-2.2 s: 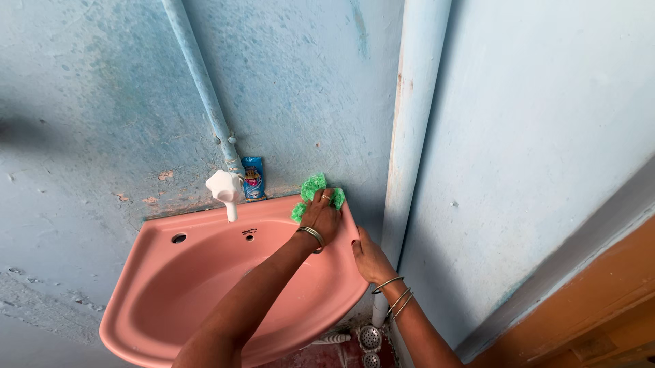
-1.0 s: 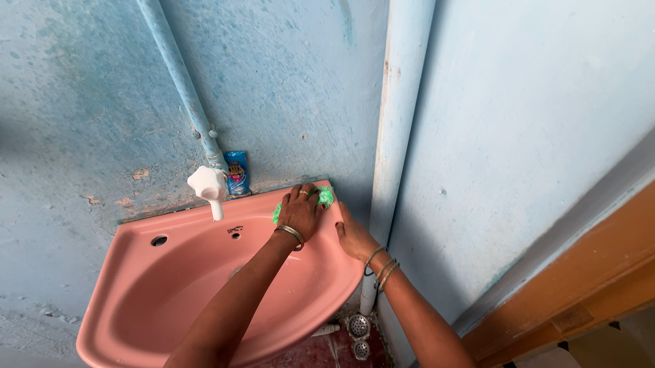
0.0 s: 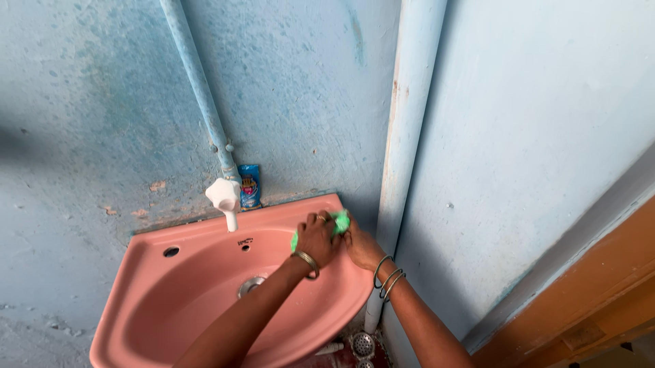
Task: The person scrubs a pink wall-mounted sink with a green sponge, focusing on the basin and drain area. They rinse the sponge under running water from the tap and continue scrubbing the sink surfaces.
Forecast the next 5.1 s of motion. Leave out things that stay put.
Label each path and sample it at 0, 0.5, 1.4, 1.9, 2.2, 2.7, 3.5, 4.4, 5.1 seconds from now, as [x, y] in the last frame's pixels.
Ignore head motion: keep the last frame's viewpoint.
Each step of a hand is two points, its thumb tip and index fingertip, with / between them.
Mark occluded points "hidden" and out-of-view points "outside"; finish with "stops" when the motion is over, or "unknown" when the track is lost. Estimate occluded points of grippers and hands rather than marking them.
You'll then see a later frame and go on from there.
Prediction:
green sponge: [330, 225] [332, 227] [319, 220] [305, 224] [308, 225] [326, 221] [323, 220] [366, 283] [332, 218]
left hand: [337, 238]/[334, 226] [337, 237]/[337, 227] [328, 226]/[324, 216] [310, 231]/[305, 223] [316, 233]/[310, 220] [332, 231]/[328, 212] [328, 229]/[327, 212] [353, 298]/[361, 273] [334, 223]/[337, 210]
right hand: [345, 231]/[350, 207] [349, 234]/[353, 211] [353, 236]/[357, 213] [352, 234]/[356, 213] [349, 236]/[353, 215] [346, 234]/[351, 212] [348, 230]/[349, 212] [353, 222]/[350, 210] [354, 219]/[350, 203]

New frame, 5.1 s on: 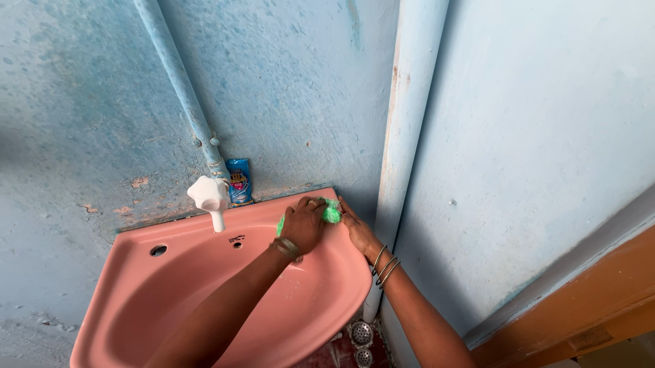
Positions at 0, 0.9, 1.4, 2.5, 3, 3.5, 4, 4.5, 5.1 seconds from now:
green sponge: [321, 215] [325, 216] [321, 215] [300, 220] [302, 206] [306, 214] [315, 223] [304, 201] [317, 230]
left hand: [323, 220]/[326, 206] [323, 226]/[326, 210] [321, 225]/[323, 207] [324, 229]/[327, 230] [322, 217]/[324, 222] [326, 227]/[328, 233] [332, 242]/[336, 247] [323, 214]/[326, 219] [332, 241]/[335, 246]
right hand: [344, 214]/[341, 198] [347, 213]/[339, 198] [346, 212]/[341, 199] [348, 212]/[349, 220] [348, 214]/[342, 220] [344, 211]/[338, 217] [346, 210]/[339, 216] [345, 208]/[340, 209] [343, 209]/[338, 216]

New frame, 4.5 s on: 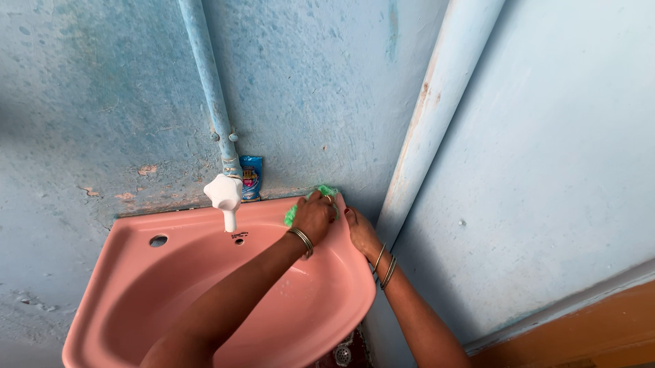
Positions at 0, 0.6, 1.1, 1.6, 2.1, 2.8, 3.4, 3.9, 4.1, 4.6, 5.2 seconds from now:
green sponge: [310, 201] [322, 232] [320, 223] [305, 202] [304, 206] [292, 216] [264, 220] [278, 218] [290, 211] [292, 209] [307, 206]
left hand: [329, 217]/[331, 221] [336, 244]/[339, 249] [333, 241]/[336, 245] [327, 222]/[330, 224] [323, 220]/[327, 223] [318, 227]/[317, 215] [286, 239]/[286, 223] [302, 227]/[303, 206] [312, 217]/[313, 208] [312, 219]/[316, 208] [327, 217]/[328, 212]
right hand: [349, 211]/[342, 211] [347, 212]/[340, 218] [348, 209]/[339, 212] [347, 208]/[339, 211] [345, 212]/[336, 215] [344, 238]/[349, 236] [348, 243]/[352, 242] [351, 243]/[353, 242] [346, 239]/[350, 238] stops

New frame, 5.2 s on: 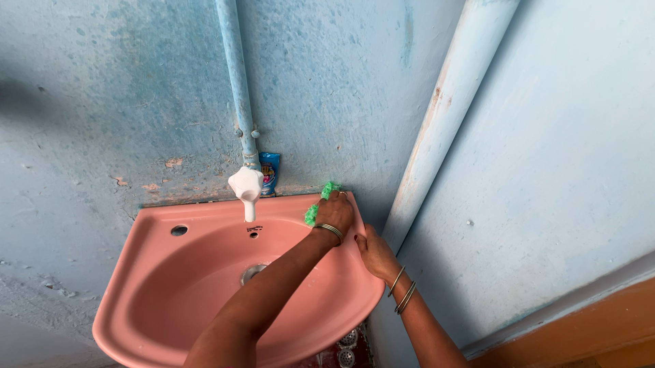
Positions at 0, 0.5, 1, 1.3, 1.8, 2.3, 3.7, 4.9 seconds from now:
green sponge: [321, 202] [321, 200] [333, 199] [345, 224] [350, 237] [293, 219] [155, 227] [162, 243]
left hand: [340, 214]/[342, 209] [342, 214]/[341, 211] [348, 212]/[352, 203] [357, 240]/[362, 216] [363, 261]/[362, 227] [306, 232]/[314, 217] [178, 230]/[171, 213] [127, 264]/[122, 249]
right hand: [358, 237]/[361, 236] [358, 236]/[361, 234] [362, 235]/[361, 234] [370, 234]/[363, 222] [371, 229]/[365, 225] [358, 232]/[364, 230] [356, 225]/[357, 223] [165, 240]/[153, 230]

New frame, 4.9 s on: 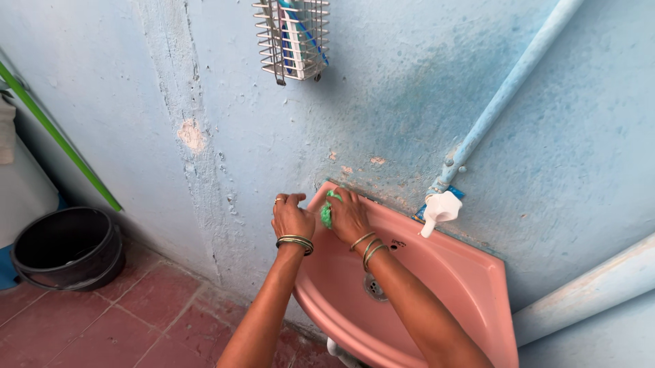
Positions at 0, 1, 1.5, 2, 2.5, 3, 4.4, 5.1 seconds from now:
green sponge: [329, 211] [328, 216] [316, 235] [325, 231] [347, 218] [328, 201] [317, 263] [373, 320]
left hand: [300, 212]/[301, 199] [300, 226]/[300, 210] [292, 217]/[296, 208] [294, 221]/[293, 204] [320, 242]/[298, 210] [296, 222]/[272, 207] [297, 233]/[298, 219] [334, 263]/[331, 252]
right hand: [332, 210]/[328, 198] [333, 221]/[326, 207] [315, 241]/[312, 225] [333, 231]/[315, 216] [353, 213]/[348, 198] [325, 198]/[323, 181] [313, 255]/[309, 250] [340, 337]/[358, 336]

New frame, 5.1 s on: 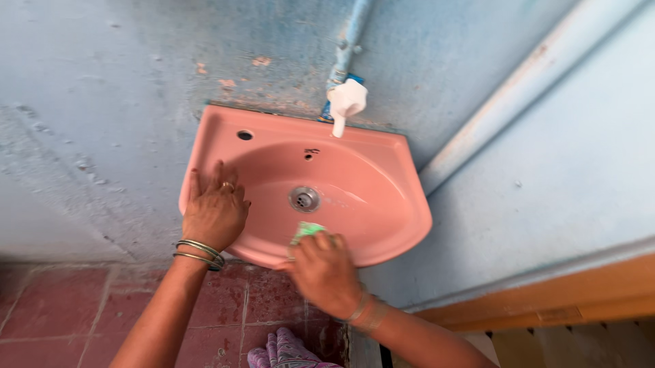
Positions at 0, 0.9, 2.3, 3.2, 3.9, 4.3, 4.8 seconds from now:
green sponge: [307, 234] [372, 231] [343, 219] [272, 183] [322, 187] [256, 181] hidden
left hand: [244, 198]/[235, 188] [298, 254]/[301, 245] [310, 246]/[301, 256] [229, 207]/[222, 191] [236, 203]/[222, 214] [232, 198]/[222, 201] [240, 188]/[200, 158]
right hand: [282, 266]/[298, 255] [370, 238]/[371, 241] [324, 228]/[313, 214] [279, 214]/[262, 182] [319, 221]/[314, 191] [263, 219]/[249, 189] [231, 219]/[217, 199]

